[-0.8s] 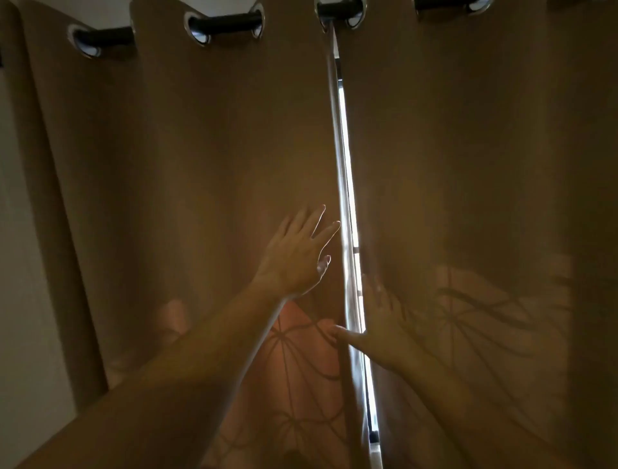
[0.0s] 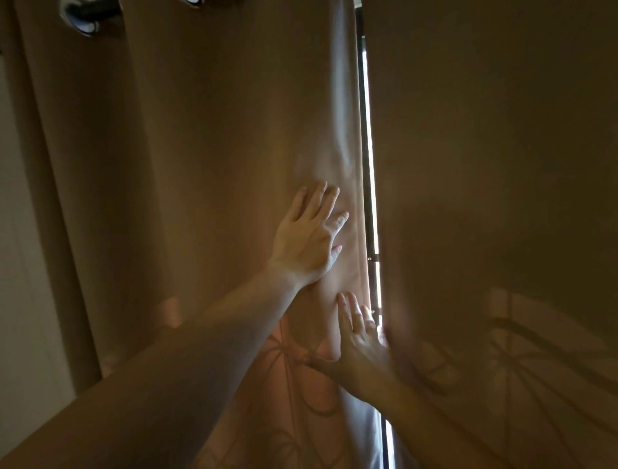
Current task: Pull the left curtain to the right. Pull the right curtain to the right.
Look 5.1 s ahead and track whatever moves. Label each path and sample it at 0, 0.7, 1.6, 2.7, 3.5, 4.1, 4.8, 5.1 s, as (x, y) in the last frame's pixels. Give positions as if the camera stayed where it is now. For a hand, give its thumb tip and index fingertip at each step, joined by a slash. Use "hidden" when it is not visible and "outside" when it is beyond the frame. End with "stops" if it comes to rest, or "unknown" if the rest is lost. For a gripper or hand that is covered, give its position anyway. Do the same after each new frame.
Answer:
brown curtain panel: (208, 213) (176, 214) (115, 223) (64, 226) (93, 239) (128, 248) stops
left hand: (346, 240)/(349, 203) (257, 238)/(262, 205) (128, 249)/(137, 220) (47, 251)/(56, 225) (96, 260)/(100, 233) (176, 246)/(174, 213) (352, 242)/(350, 200) (411, 232)/(406, 184)
right hand: (302, 352)/(347, 288) (210, 340)/(258, 280) (80, 353)/(132, 289) outside/(51, 292) (52, 355)/(105, 300) (164, 361)/(191, 303) (309, 360)/(323, 301) (345, 353)/(359, 296)

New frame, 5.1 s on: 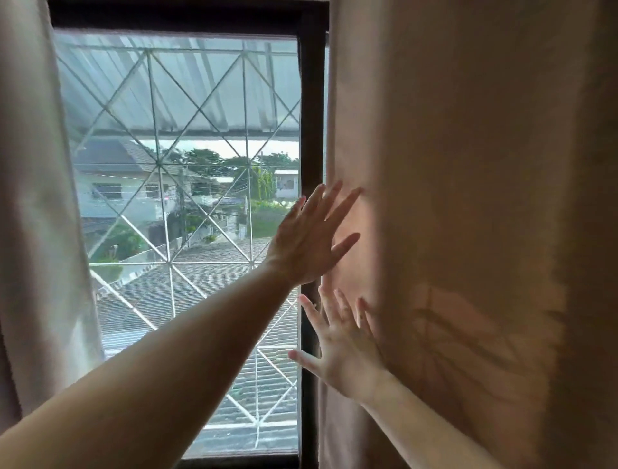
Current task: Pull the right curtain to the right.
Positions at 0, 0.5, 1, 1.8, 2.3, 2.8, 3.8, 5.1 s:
brown curtain panel: (473, 232) (481, 227) (536, 229) outside outside outside outside outside
left hand: (358, 230)/(356, 184) (407, 221)/(400, 175) (462, 228)/(451, 175) (587, 238)/(561, 175) outside outside outside outside
right hand: (288, 348)/(304, 291) (338, 321)/(355, 272) (389, 313)/(406, 268) (517, 322)/(519, 272) (560, 315)/(567, 270) (595, 306)/(614, 266) outside (610, 322)/outside

